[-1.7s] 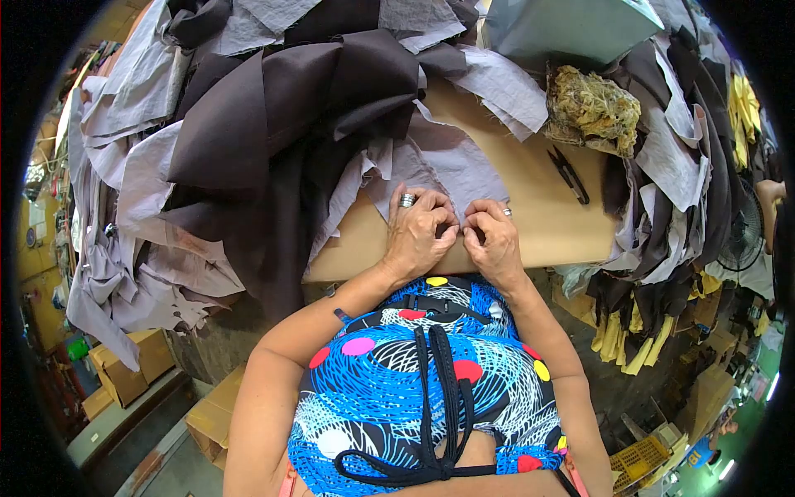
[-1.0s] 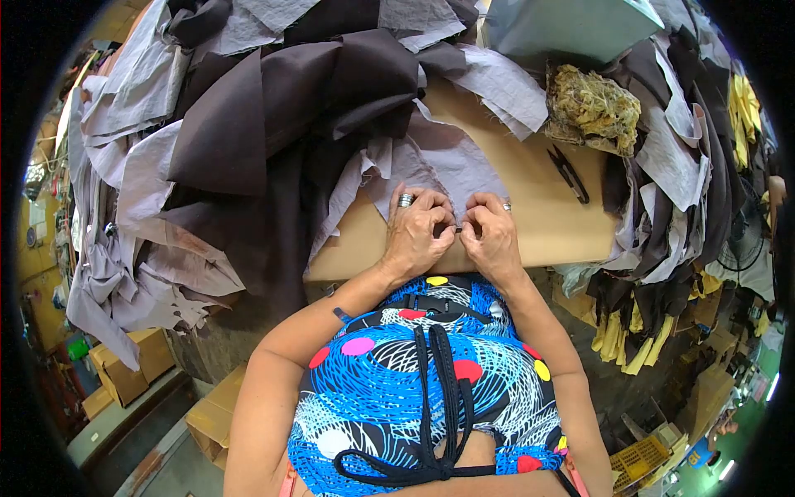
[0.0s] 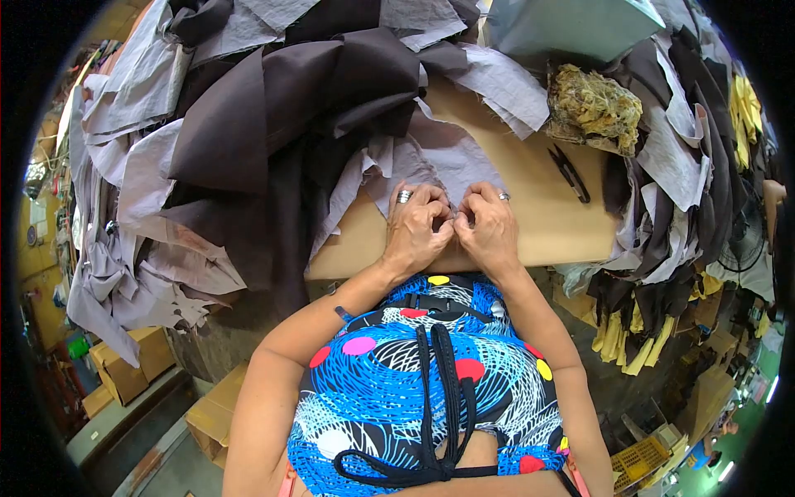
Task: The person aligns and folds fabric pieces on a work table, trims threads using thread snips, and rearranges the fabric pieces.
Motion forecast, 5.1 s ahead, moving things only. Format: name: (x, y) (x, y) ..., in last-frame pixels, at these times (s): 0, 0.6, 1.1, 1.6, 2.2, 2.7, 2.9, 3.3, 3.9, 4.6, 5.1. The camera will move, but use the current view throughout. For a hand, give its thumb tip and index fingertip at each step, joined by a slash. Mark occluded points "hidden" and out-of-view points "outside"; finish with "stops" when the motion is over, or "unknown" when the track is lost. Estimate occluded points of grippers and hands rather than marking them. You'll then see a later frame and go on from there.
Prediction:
left hand: (449, 224)/(444, 220) (448, 223)/(440, 220) (434, 229)/(455, 212) (442, 231)/(458, 211) (440, 232)/(462, 214) (434, 237)/(463, 215) (440, 242)/(464, 217) (445, 242)/(467, 221) (438, 232)/(459, 206) (430, 231)/(448, 210) (437, 231)/(456, 202)
right hand: (461, 215)/(467, 212) (450, 200)/(464, 203) (477, 191)/(492, 163) (477, 192)/(488, 161) (494, 181)/(497, 149) (494, 179)/(493, 153) (493, 180)/(492, 153) (492, 180)/(489, 153) (485, 168)/(482, 128) (480, 163)/(474, 124) (480, 161)/(470, 132)

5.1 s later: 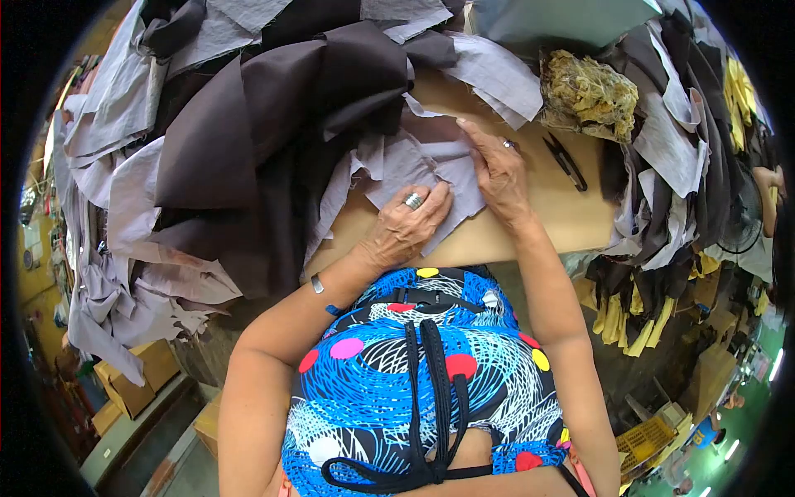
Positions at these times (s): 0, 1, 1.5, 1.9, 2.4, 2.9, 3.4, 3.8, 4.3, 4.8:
light lavender fabric piece: (430, 166) (432, 166) (433, 166) (436, 178) (442, 183) (452, 181) (449, 180) (442, 177) stops
black thread snips: (565, 163) (565, 163) (565, 163) (565, 163) (565, 163) (568, 153) (484, 201) (447, 187) (445, 181) (429, 171)
left hand: (434, 226)/(452, 195) (425, 213)/(444, 188) (430, 211)/(451, 185) (420, 214)/(439, 198) (426, 216)/(442, 198) (425, 220)/(452, 198) (432, 219)/(453, 201) stops
right hand: (474, 151)/(462, 122) (473, 142)/(460, 106) (476, 145)/(461, 111) (475, 157)/(464, 117) (461, 199)/(451, 158) (559, 169)/(570, 157) (483, 205)/(481, 186) (460, 191)/(457, 189) (459, 186)/(452, 185) (440, 172)/(440, 174)

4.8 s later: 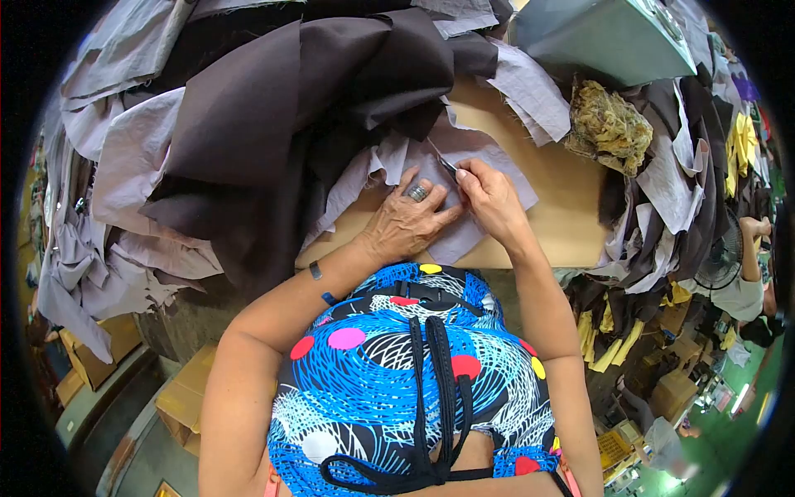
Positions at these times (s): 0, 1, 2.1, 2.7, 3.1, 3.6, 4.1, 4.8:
light lavender fabric piece: (455, 178) (455, 180) (446, 181) (443, 181) (439, 179) (435, 181) (432, 178) (442, 174)
black thread snips: (452, 170) (464, 174) (434, 144) (422, 126) (412, 124) (409, 120) (426, 127) (553, 181)
left hand: (439, 221)/(459, 207) (449, 219)/(463, 200) (420, 155)/(402, 107) (426, 160)/(393, 105) (411, 153)/(385, 97) (415, 155)/(385, 90) (415, 154)/(382, 93) (406, 182)/(409, 142)
right hand: (460, 173)/(457, 174) (473, 176)/(470, 181) (442, 143)/(438, 148) (422, 122)/(425, 121) (416, 120)/(421, 115) (408, 115)/(412, 111) (432, 131)/(436, 127) (491, 149)/(499, 120)

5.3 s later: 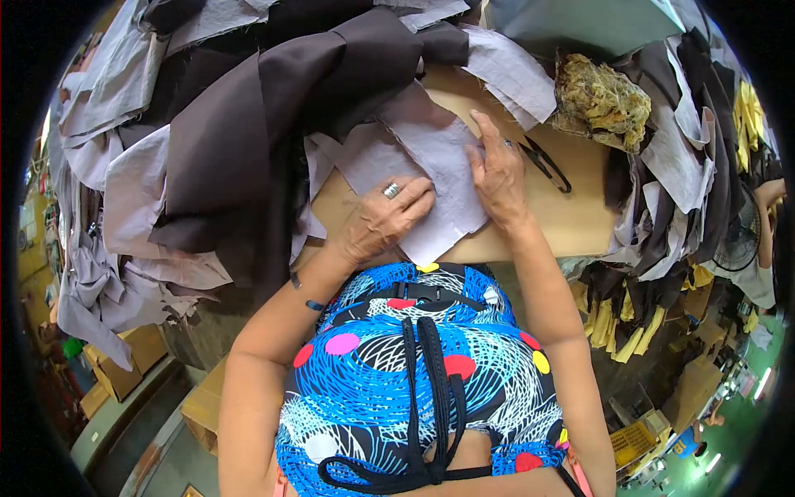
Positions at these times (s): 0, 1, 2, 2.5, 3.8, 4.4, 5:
left hand: (412, 213)/(431, 198) (427, 229)/(447, 207) (419, 233)/(443, 213) (415, 230)/(437, 210) (414, 210)/(439, 187) (407, 196)/(426, 174) (416, 164)/(430, 155)
right hand: (471, 145)/(473, 110) (474, 146)/(463, 120) (476, 147)/(465, 118) (475, 144)/(468, 118) (459, 133)/(450, 93) (454, 135)/(442, 87) (453, 132)/(442, 94)

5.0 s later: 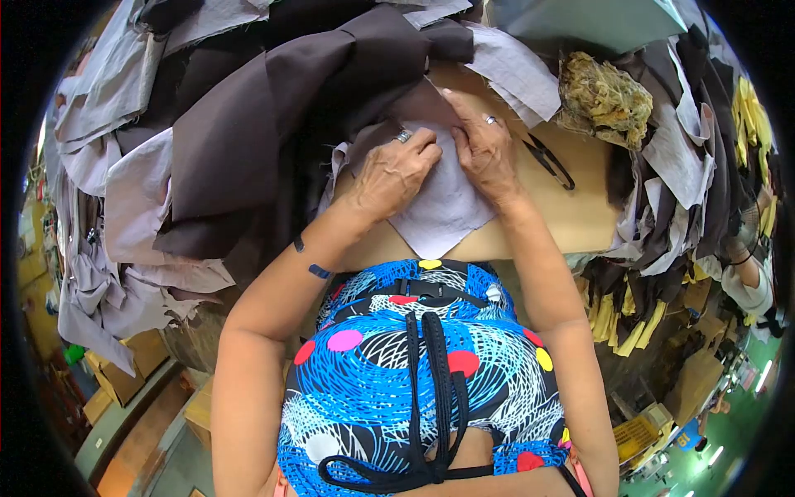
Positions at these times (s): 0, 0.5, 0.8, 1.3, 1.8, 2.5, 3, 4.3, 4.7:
left hand: (420, 163)/(433, 153) (419, 164)/(430, 153) (408, 196)/(420, 184) (414, 200)/(426, 184) (415, 202)/(426, 188) (411, 205)/(426, 189) (422, 205)/(433, 193) (415, 198)/(427, 183) (410, 194)/(420, 181)

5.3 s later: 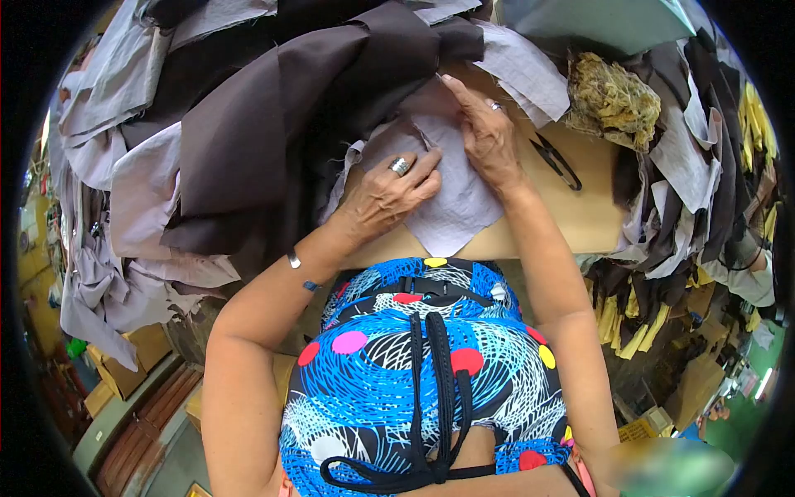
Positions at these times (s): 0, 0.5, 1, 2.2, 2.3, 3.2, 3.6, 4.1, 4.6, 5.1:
light lavender fabric piece: (436, 163) (440, 165) (441, 164) (441, 167) (440, 165) (460, 165) (461, 166) (459, 164) (441, 157) (433, 154)
left hand: (421, 188)/(428, 174) (417, 187)/(424, 174) (412, 179)/(430, 163) (416, 185)/(432, 173) (409, 179)/(425, 166) (425, 166)/(422, 159) (430, 164)/(423, 158) (424, 152)/(431, 144) (402, 165)/(409, 154) (402, 163)/(408, 151)
right hand: (466, 113)/(446, 77) (460, 189)/(453, 117) (458, 118)/(473, 64) (459, 111)/(448, 72) (459, 110)/(448, 71) (449, 198)/(445, 186) (450, 200)/(446, 187) (447, 199)/(445, 188) (430, 200)/(423, 186) (434, 202)/(426, 188)

